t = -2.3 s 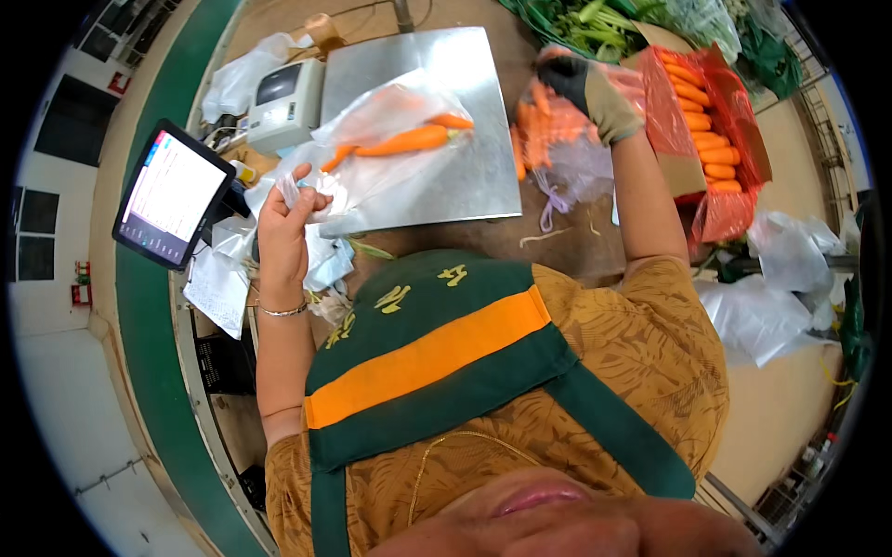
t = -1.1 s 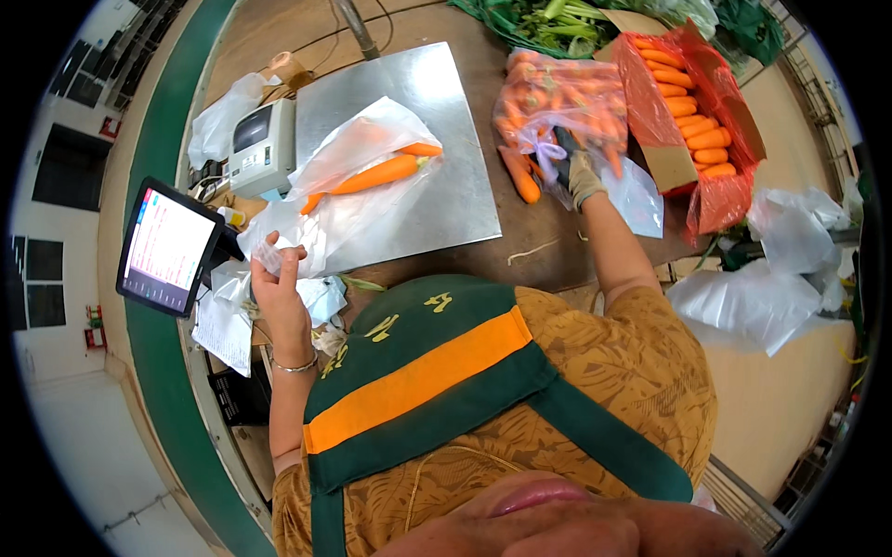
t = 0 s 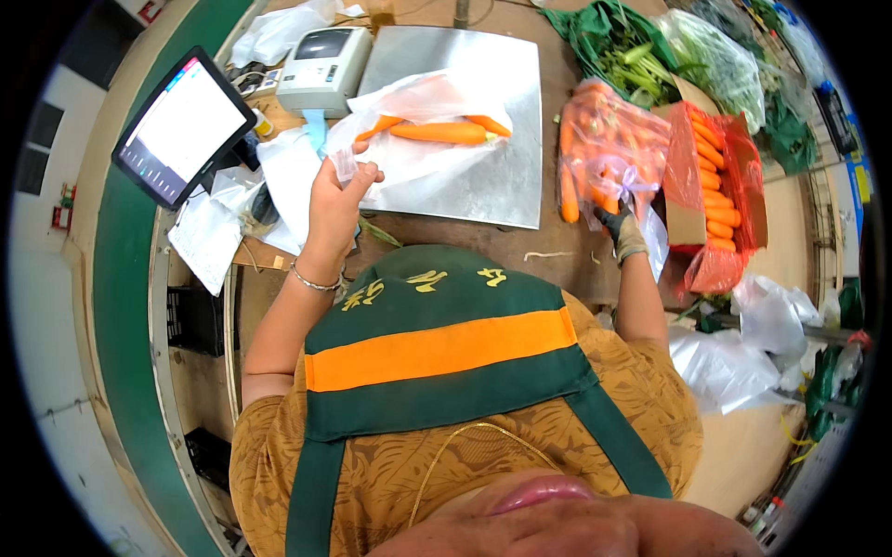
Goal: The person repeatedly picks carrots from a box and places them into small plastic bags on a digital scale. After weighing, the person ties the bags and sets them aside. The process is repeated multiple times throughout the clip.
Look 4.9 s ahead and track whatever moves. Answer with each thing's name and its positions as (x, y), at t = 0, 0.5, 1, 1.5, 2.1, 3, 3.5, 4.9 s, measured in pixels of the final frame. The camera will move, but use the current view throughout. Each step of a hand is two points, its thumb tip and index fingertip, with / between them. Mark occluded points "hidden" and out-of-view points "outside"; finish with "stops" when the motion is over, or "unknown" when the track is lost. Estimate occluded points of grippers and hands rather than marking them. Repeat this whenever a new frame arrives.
small white plastic bag: (418, 135) (427, 137) (421, 134) (409, 126) (407, 127) (417, 124) (416, 154) (425, 74)
single carrot: (604, 199) (621, 228) (440, 113) hidden hidden hidden hidden hidden
left hand: (371, 166)/(366, 147) (367, 168)/(368, 151) (365, 151)/(374, 131) (358, 191)/(303, 155) (429, 207)/(417, 200) (283, 36)/(304, 23) outside (400, 49)/(394, 50)
right hand: (595, 211)/(604, 199) (637, 234)/(631, 234) (476, 120)/(474, 98) (529, 89)/(561, 50) (480, 64)/(496, 30) (551, 8)/outside (454, 10)/outside (415, 142)/(417, 95)

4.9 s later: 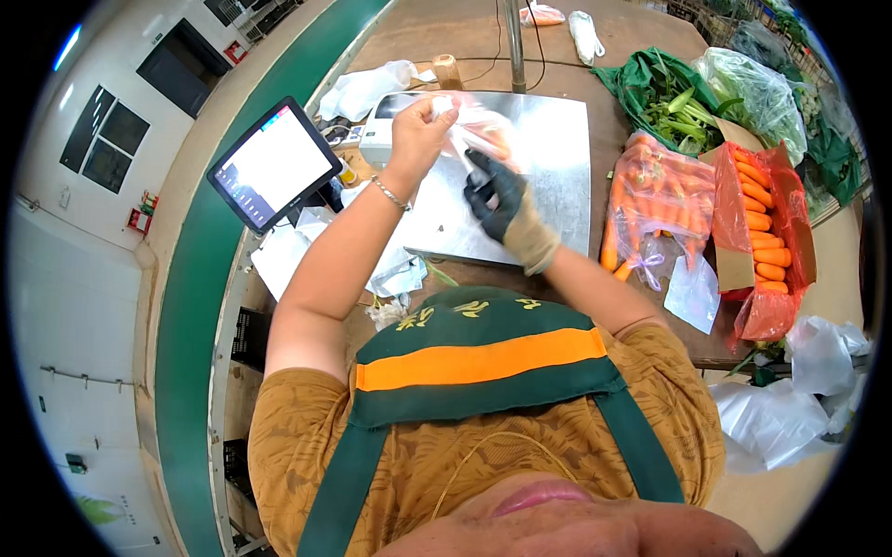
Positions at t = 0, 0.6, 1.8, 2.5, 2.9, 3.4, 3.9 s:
small white plastic bag: (477, 135) (507, 227) (513, 236) (538, 220) (618, 136) (527, 31) (527, 31)
small white plastic bag: (357, 215) (357, 215) (357, 215) (357, 215) (357, 215) (377, 212) (347, 183)
left hand: (455, 114)/(451, 115) (514, 197)/(516, 193) (507, 198)/(508, 192) (522, 233)/(542, 225) (444, 250)/(447, 233) (385, 272)/(377, 264) (347, 214)/(353, 208)
right hand: (470, 193)/(469, 153) (535, 168)/(521, 129) (518, 205)/(515, 204) (578, 199)/(572, 194) (613, 58)/(611, 57) (597, 51)/(591, 41) (570, 167)/(563, 161)

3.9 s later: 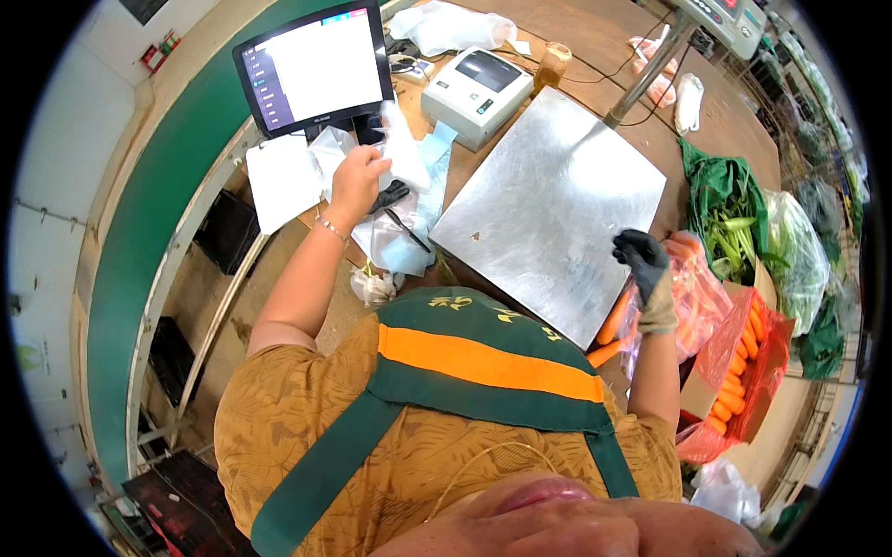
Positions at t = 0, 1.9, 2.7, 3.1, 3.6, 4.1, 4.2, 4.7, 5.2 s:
small white plastic bag: (401, 146) (399, 151) (446, 212) (449, 238) (564, 211) (557, 229) (554, 213) (533, 223) (554, 245)
single carrot: (604, 354) (604, 354) (604, 354) (604, 354) (604, 354) (604, 354) (604, 354) (607, 367) (615, 305)
left hand: (378, 168)/(387, 164) (328, 155)/(335, 151) (366, 139)/(362, 134) (491, 252)/(479, 253) (437, 147)/(422, 150) (557, 164)/(564, 163) (553, 130)/(567, 132) (476, 230)/(477, 214) (521, 240)/(531, 220)
right hand: (628, 246)/(624, 234) (429, 195)/(430, 186) (528, 212)/(533, 219) (493, 250)/(516, 249) (645, 280)/(658, 284) (646, 299)/(665, 294) (620, 332)/(644, 326) (589, 374)/(620, 354) (595, 325)/(622, 311)

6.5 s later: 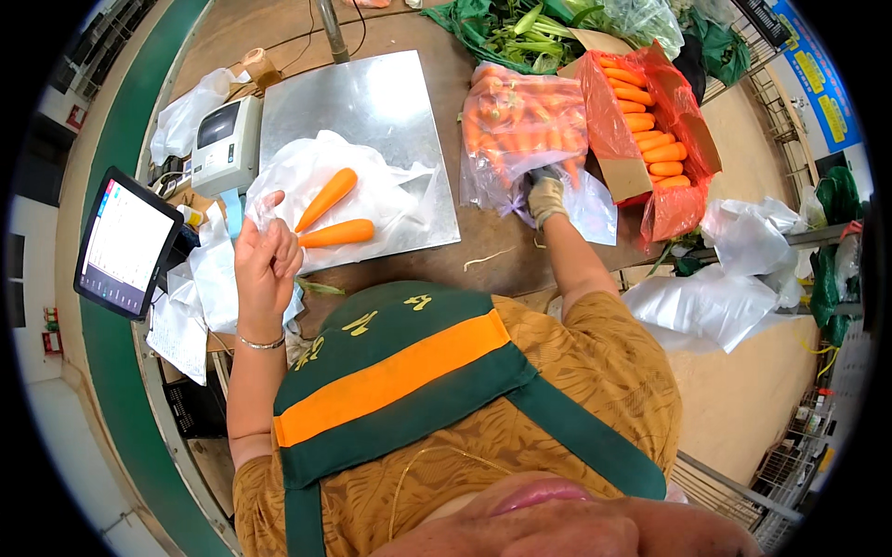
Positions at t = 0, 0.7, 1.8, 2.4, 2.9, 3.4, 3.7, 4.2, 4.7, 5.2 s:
small white plastic bag: (341, 198) (352, 186) (336, 209) (307, 212) (298, 192) (315, 179) (308, 180) (308, 180) (312, 168) (258, 229)
bunch of three carrots: hidden hidden (551, 251) (372, 231) (321, 195) (321, 195) (321, 195) (321, 195) hidden hidden
left hand: (272, 220)/(280, 192) (294, 220)/(299, 199) (271, 234)/(283, 219) (309, 289)/(316, 251) (247, 224)/(251, 203) (270, 226)/(245, 205) (228, 246)/(197, 232) (257, 240)/(224, 225) (199, 192)/(206, 192) (128, 91)/(143, 80)
right hand: (532, 173)/(532, 162) (498, 139)/(499, 124) (547, 237)/(534, 222) (336, 190)/(316, 193) (359, 138)/(349, 137) (563, 186)/(559, 189) (542, 165)/(548, 163) (516, 154)/(520, 150) (404, 72)/(401, 45) outside

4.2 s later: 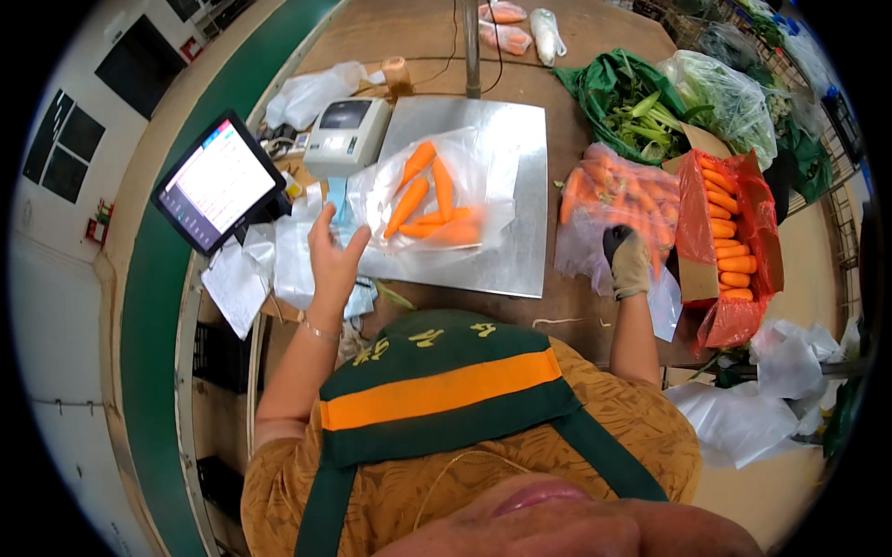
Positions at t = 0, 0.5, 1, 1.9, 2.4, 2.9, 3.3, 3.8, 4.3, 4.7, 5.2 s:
small white plastic bag: (429, 198) (440, 188) (401, 221) (485, 230) (399, 255) (369, 262) (454, 143) (447, 258) (453, 250) (439, 237) (461, 242)
left hand: (362, 232)/(333, 206) (333, 168)/(339, 171) (308, 48)/(326, 46) (466, 194)/(465, 173) (438, 245)/(485, 226) (393, 245)/(402, 242) (406, 97)/(416, 106) (437, 203)/(440, 202) (463, 241)/(465, 234) (439, 209)/(447, 204) (448, 243)/(468, 231)
right hand: (609, 232)/(613, 229) (536, 128)/(538, 102) (544, 61)/(546, 11) (560, 108)/(540, 71) (373, 63)/(358, 14) (541, 204)/(523, 170) (416, 222)/(415, 182) (462, 181)/(441, 147) (473, 221)/(464, 208) (463, 234)/(460, 220) (510, 220)/(505, 239)

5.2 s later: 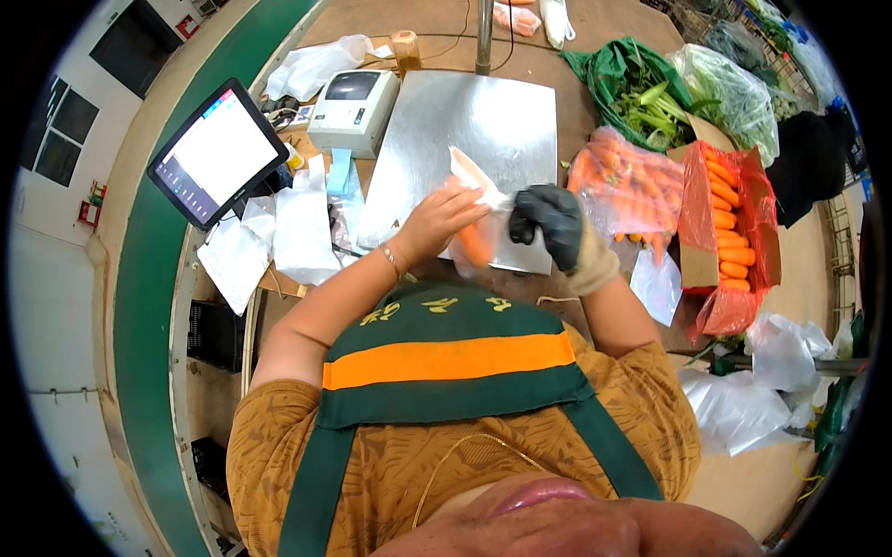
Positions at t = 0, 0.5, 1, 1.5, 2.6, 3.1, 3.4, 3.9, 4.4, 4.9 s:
small white plastic bag: (477, 216) (598, 143) outside (502, 4) hidden hidden hidden hidden hidden hidden
small white plastic bag: (304, 230) (304, 230) (304, 215) (301, 224) (380, 260) (393, 262) (391, 264) (402, 256) (483, 222) (459, 193)
left hand: (457, 218)/(477, 207) (377, 284)/(377, 275) (316, 271)/(307, 261) (296, 242)/(289, 240) (343, 255)/(351, 253) (351, 254)/(358, 251) (360, 254)/(366, 244) (355, 224)/(351, 223) (332, 173)/(327, 169) (354, 174)/(342, 166)
right hand: (527, 196)/(520, 214) (598, 60)/(596, 72) (565, 22)/(557, 18) (592, 194)/(582, 188) (415, 225)/(421, 227) (478, 191)/(478, 216) (449, 253)/(450, 251) (469, 214)/(471, 217) (516, 203)/(526, 190) (575, 195)/(590, 204)

